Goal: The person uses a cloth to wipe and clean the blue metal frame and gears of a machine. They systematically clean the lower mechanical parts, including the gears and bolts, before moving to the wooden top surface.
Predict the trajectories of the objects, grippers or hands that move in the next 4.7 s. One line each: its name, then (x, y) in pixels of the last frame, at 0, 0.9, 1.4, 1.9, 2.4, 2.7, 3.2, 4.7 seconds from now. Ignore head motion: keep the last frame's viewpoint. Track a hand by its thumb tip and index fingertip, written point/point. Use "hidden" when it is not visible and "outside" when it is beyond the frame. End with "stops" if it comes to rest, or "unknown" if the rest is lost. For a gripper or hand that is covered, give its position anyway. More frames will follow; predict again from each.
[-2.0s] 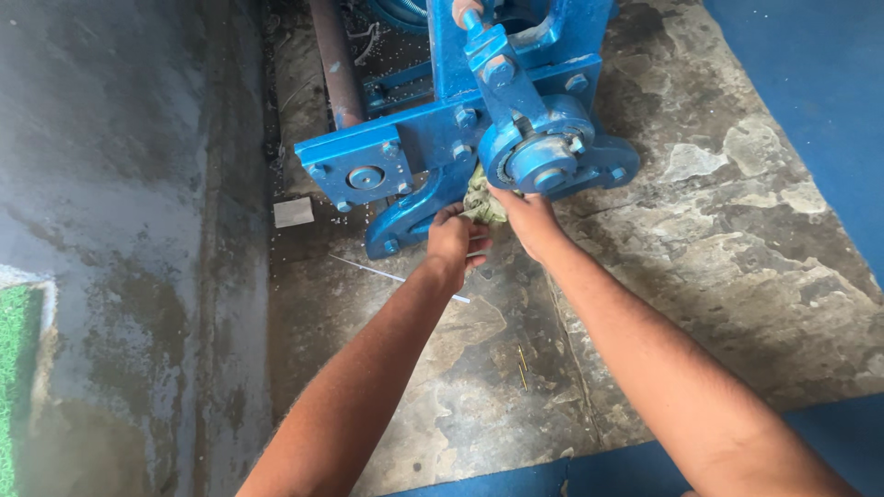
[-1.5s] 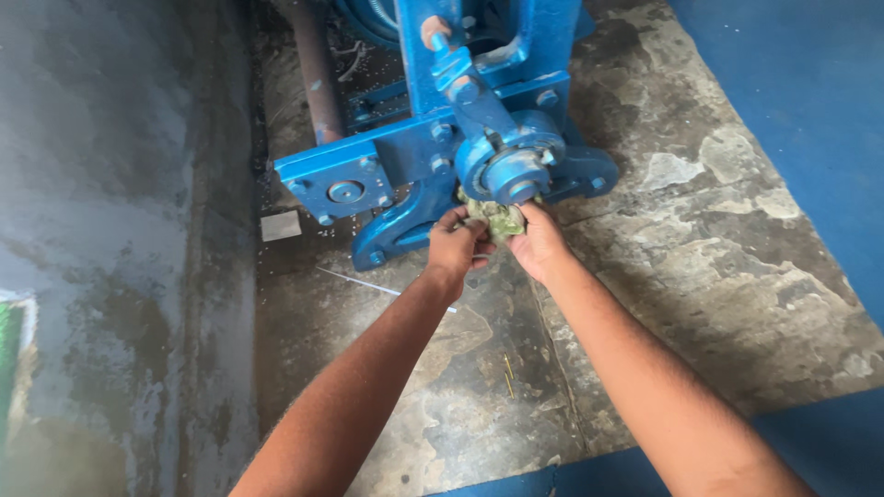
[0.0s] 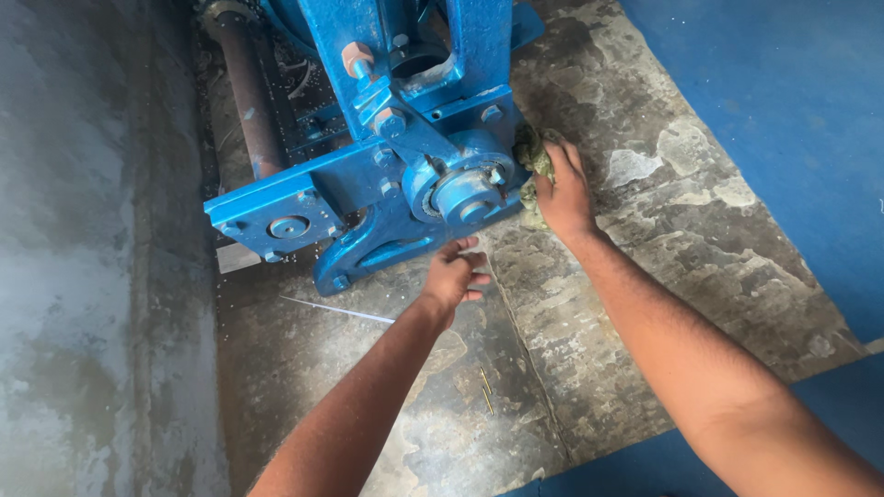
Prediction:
green patterned cleaning cloth: (535, 168) (574, 186) (531, 217) (469, 246) (425, 266) (441, 265) (498, 239) (476, 278)
left hand: (481, 257)/(477, 243) (468, 240)/(464, 229) (450, 244)/(447, 235) (415, 261)/(418, 261) (408, 272)/(409, 283) (420, 266)/(424, 273) (443, 263)/(445, 250) (466, 270)/(462, 267)
right hand: (542, 177)/(543, 141) (601, 163)/(611, 160) (524, 215)/(539, 212) (458, 251)/(474, 237) (430, 266)/(442, 257) (458, 242)/(459, 235) (527, 202)/(535, 186) (493, 229)/(487, 243)

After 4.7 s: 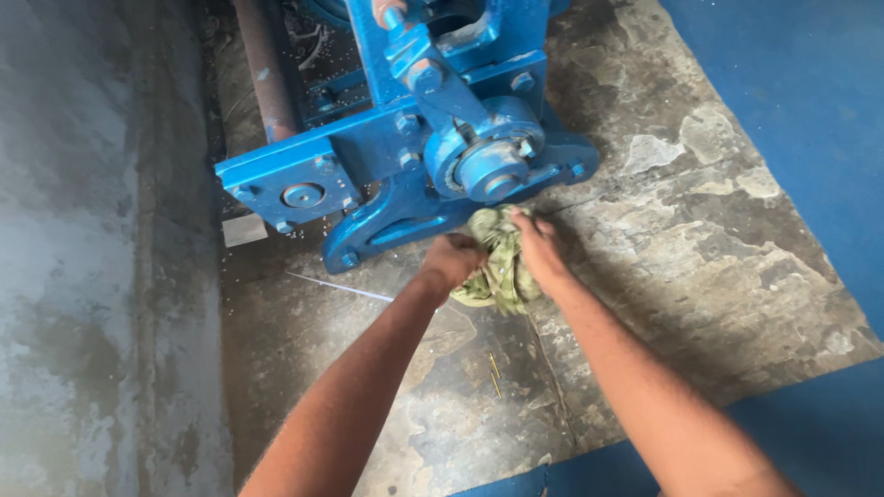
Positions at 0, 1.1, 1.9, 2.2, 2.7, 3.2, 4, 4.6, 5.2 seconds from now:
green patterned cleaning cloth: (496, 262) (516, 256) (520, 233) (512, 234) (514, 239) (523, 241) (517, 237) (513, 232) (505, 250)
left hand: (487, 254)/(482, 251) (467, 231)/(470, 224) (468, 246)/(469, 247) (468, 249)/(468, 252) (462, 252)/(465, 256) (462, 249)/(465, 255) (478, 243)/(479, 247) (465, 251)/(468, 253) (496, 263)/(470, 242)
right hand: (516, 212)/(507, 227) (548, 224)/(544, 224) (533, 238)/(543, 184) (517, 248)/(511, 197) (514, 220)/(527, 174) (524, 218)/(527, 193) (513, 216)/(497, 190) (533, 203)/(525, 176) (510, 223)/(502, 222)

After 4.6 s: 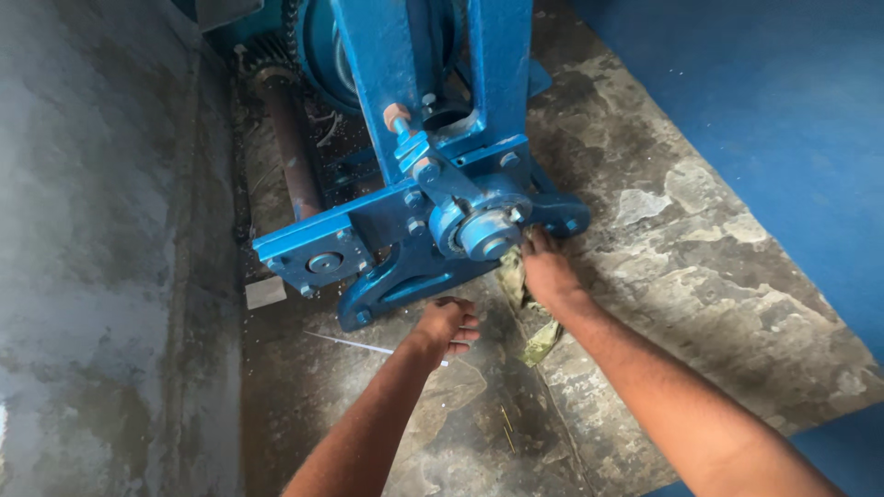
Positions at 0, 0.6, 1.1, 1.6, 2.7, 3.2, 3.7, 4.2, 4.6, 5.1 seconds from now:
green patterned cleaning cloth: (518, 287) (509, 304) (572, 303) (562, 189) (498, 263) (499, 260) (499, 265) (498, 248) (484, 264) (466, 261)
left hand: (471, 306)/(475, 308) (499, 317)/(475, 297) (545, 286)/(535, 270) (531, 231)/(509, 216) (432, 246)/(431, 241) (432, 224)/(420, 266) (434, 223)/(428, 236) (430, 226)/(426, 221) (421, 224)/(413, 225) (421, 240)/(414, 240)
right hand: (534, 260)/(526, 235) (513, 279)/(506, 278) (547, 216)/(551, 232) (593, 127)/(576, 113) (419, 125)/(417, 105) (426, 188)/(421, 165) (426, 186)/(419, 165) (426, 182)/(417, 164) (423, 177)/(414, 169) (447, 166)/(421, 129)

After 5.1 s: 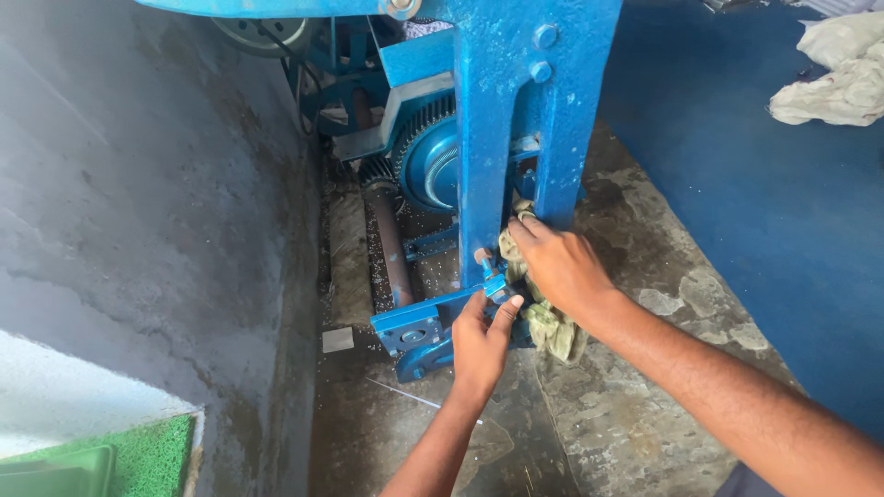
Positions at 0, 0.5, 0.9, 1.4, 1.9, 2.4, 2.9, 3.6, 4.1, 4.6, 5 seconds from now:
left hand: (518, 299)/(507, 297) (512, 308)/(497, 279) (494, 299)/(503, 277) (469, 271)/(487, 280) (480, 271)/(491, 273) (483, 259)/(494, 268) (473, 260)/(492, 266) (483, 265)/(495, 272) (478, 268)/(496, 274) (479, 264)/(492, 275) (477, 263)/(496, 267)
right hand: (535, 249)/(518, 223) (520, 258)/(511, 248) (520, 256)/(510, 243) stops

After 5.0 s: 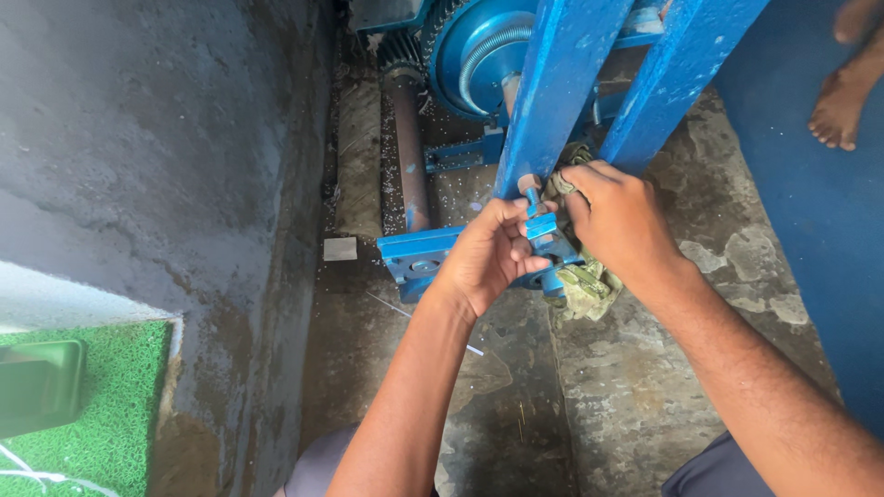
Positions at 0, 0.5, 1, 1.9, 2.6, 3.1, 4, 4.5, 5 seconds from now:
left hand: (523, 200)/(543, 207) (523, 202)/(534, 213) (529, 202)/(532, 217) (535, 208)/(534, 220) (526, 207)/(531, 216) (528, 207)/(534, 218) (535, 205)/(532, 221) (531, 204)/(528, 229) (544, 208)/(525, 234)

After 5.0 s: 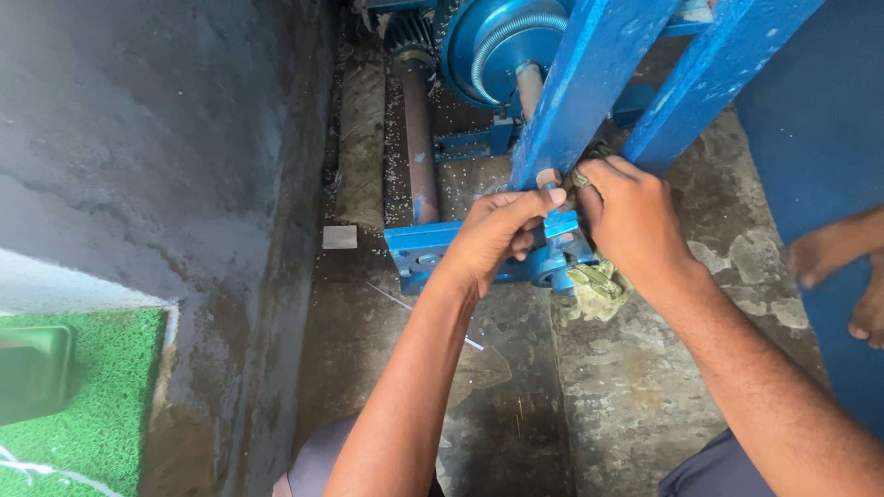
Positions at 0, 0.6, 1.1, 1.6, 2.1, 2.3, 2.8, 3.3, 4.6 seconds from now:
green patterned cleaning cloth: (595, 280) (595, 279) (596, 273) (592, 239) (610, 202) (620, 176) (649, 164) (665, 163) (587, 222)
left hand: (559, 197)/(536, 223) (568, 192)/(554, 223) (564, 184)/(562, 207) (564, 176)/(554, 202) (559, 178)/(548, 213) (563, 181)/(552, 208) (578, 181)/(560, 185) (672, 235)/(648, 185) (649, 319)/(628, 290)
right hand: (584, 187)/(580, 173) (584, 183)/(579, 169) (589, 177)/(578, 159) (597, 151)/(584, 142) (654, 85)/(633, 78) (671, 63)/(655, 60) (732, 25)/(694, 22) (709, 60)/(694, 33) (591, 215)/(557, 184)

